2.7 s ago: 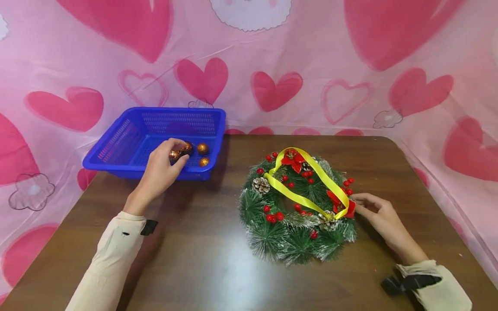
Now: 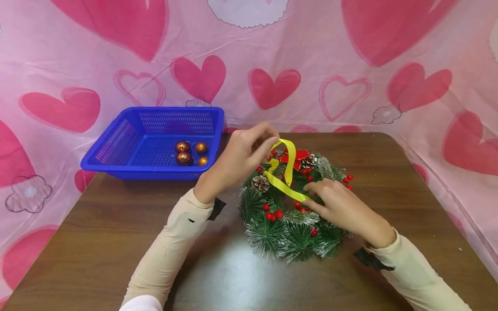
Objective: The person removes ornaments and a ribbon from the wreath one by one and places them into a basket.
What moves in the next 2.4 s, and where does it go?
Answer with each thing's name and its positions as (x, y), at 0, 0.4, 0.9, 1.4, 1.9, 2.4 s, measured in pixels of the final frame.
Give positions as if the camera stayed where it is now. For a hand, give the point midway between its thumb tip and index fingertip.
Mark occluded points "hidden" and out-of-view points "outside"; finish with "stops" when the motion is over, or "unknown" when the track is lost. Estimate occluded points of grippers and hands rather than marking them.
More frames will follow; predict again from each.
yellow satin ribbon: (276, 144) (288, 165) (291, 165) (280, 156) (268, 126) (244, 123)
left hand: (279, 142) (297, 164) (290, 162) (271, 174) (259, 139) (222, 132)
right hand: (305, 200) (312, 179) (311, 181) (316, 179) (329, 165) (308, 147)

